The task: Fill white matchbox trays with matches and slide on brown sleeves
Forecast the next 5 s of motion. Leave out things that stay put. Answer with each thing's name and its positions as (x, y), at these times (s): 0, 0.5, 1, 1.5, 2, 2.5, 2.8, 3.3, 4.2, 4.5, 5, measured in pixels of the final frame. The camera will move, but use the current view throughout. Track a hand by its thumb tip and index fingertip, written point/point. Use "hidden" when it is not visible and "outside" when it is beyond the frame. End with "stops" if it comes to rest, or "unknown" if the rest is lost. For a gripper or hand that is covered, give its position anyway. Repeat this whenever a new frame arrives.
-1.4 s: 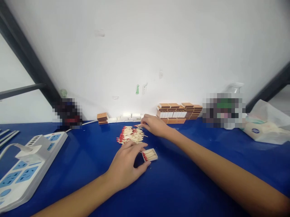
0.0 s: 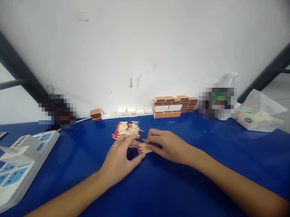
white tray filled with matches: (144, 148) (144, 147) (144, 147) (145, 147) (145, 147) (146, 150) (146, 150) (146, 150) (143, 142) (139, 136) (139, 138)
brown matchbox sleeve: hidden hidden hidden hidden hidden hidden hidden (170, 115) (169, 109) (149, 127) (149, 127)
left hand: (142, 154)/(141, 136) (142, 152)/(140, 135) (142, 152)/(140, 136) (141, 153)/(140, 136) (142, 153)/(140, 136) (143, 155)/(142, 139) (143, 156)/(143, 140) (143, 156)/(142, 140) (140, 148)/(138, 135) (138, 143)/(132, 132) (138, 144)/(136, 135)
right hand: (149, 145)/(147, 147) (149, 144)/(147, 146) (149, 143)/(146, 144) (149, 143)/(146, 145) (148, 142)/(146, 143) (149, 135)/(151, 137) (151, 134)/(150, 137) (164, 115)/(164, 119) (166, 111)/(170, 107) (148, 133)/(151, 124) (148, 133)/(152, 124)

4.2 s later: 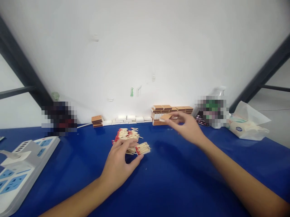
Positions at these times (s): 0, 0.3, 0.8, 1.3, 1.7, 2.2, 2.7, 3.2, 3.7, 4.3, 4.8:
white tray filled with matches: (143, 149) (140, 143) (140, 145) (142, 146) (142, 148) (145, 152) (147, 154) (147, 154) (145, 151) (139, 144) (139, 141)
brown matchbox sleeve: (167, 117) (149, 134) (148, 134) (148, 143) (148, 142) (149, 142) (147, 144) (145, 143) (146, 143) (150, 139) (150, 139)
left hand: (140, 154)/(138, 142) (138, 149)/(133, 138) (139, 151)/(136, 142) (140, 151)/(140, 145) (140, 154)/(140, 144) (144, 159)/(142, 143) (145, 161)/(145, 144) (145, 162)/(145, 146) (143, 156)/(142, 146) (136, 149)/(135, 139) (136, 147)/(134, 137)
right hand: (165, 119)/(168, 115) (148, 140)/(150, 131) (148, 140)/(152, 131) (149, 137)/(156, 141) (152, 140)/(149, 140) (150, 146)/(151, 147) (149, 150)/(150, 152) (152, 140)/(150, 140) (152, 151)/(139, 143) (156, 142)/(150, 133) (154, 144)/(149, 134)

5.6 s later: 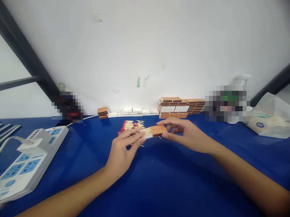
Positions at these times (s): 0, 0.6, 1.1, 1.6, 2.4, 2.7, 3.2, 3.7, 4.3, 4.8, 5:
white tray filled with matches: (146, 133) (145, 133) (146, 134) (146, 134) (144, 132) (145, 132) (146, 134) (145, 134) (144, 136) (149, 153) (146, 134)
brown matchbox sleeve: (159, 131) (158, 131) (158, 130) (159, 131) (157, 128) (169, 130) (161, 146) (159, 135) (155, 134) (152, 151) (150, 133)
left hand: (143, 139)/(146, 132) (143, 139)/(142, 136) (143, 139)/(143, 137) (142, 140)/(150, 133) (140, 138)/(147, 131) (141, 138)/(147, 131) (143, 140)/(144, 129) (143, 139)/(146, 134) (144, 140)/(146, 134) (160, 169)/(152, 139) (139, 138)/(136, 134)
right hand: (162, 135)/(156, 125) (162, 135)/(157, 126) (162, 134)/(157, 125) (161, 134)/(156, 125) (161, 129)/(156, 122) (165, 122)/(158, 125) (158, 138)/(161, 135) (164, 142)/(164, 137) (160, 138)/(156, 131) (157, 161)/(151, 147) (150, 139)/(150, 130)

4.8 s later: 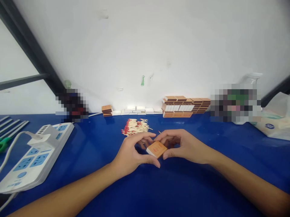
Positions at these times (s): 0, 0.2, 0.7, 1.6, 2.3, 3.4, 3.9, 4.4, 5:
white tray filled with matches: (154, 151) (151, 132) hidden hidden hidden hidden hidden hidden hidden
brown matchbox sleeve: (157, 149) (155, 131) (106, 108) (106, 105) (107, 105) (107, 105) (107, 105) (108, 104) (104, 106)
empty white matchbox tray: (116, 112) (116, 112) hidden hidden hidden (114, 119) (161, 129) (173, 122) (171, 124)
left hand: (165, 167)/(157, 137) (145, 136)/(140, 132) (156, 155)/(148, 163) (107, 116)/(104, 115) (108, 116)/(107, 113) (109, 114)/(103, 104) (111, 113)/(103, 103) (116, 111)/(100, 102) (111, 114)/(94, 101)
right hand: (162, 160)/(155, 146) (156, 137)/(155, 128) (106, 111)/(111, 107) (107, 108)/(108, 104) (111, 113)/(110, 105) (118, 120)/(118, 119) (164, 131)/(169, 133) (178, 128)/(183, 130) (176, 131)/(179, 133)

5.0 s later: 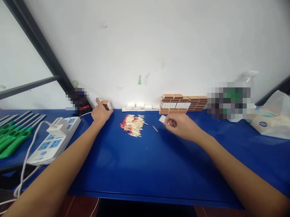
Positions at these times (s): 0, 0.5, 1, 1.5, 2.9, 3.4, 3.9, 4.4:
left hand: (112, 109)/(97, 98) (111, 106)/(101, 103) (108, 103)/(100, 101) (119, 107)/(112, 105) (114, 103)/(116, 102) (109, 109)/(111, 108) (108, 111)/(107, 106) (109, 110)/(106, 105)

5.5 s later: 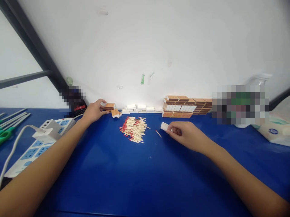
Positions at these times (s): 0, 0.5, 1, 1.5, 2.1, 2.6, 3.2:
left hand: (110, 112)/(107, 104) (109, 112)/(105, 104) (118, 116)/(119, 110) (118, 118)/(118, 111) (114, 118)/(115, 111) (118, 115)/(118, 109) (115, 112)/(117, 108)

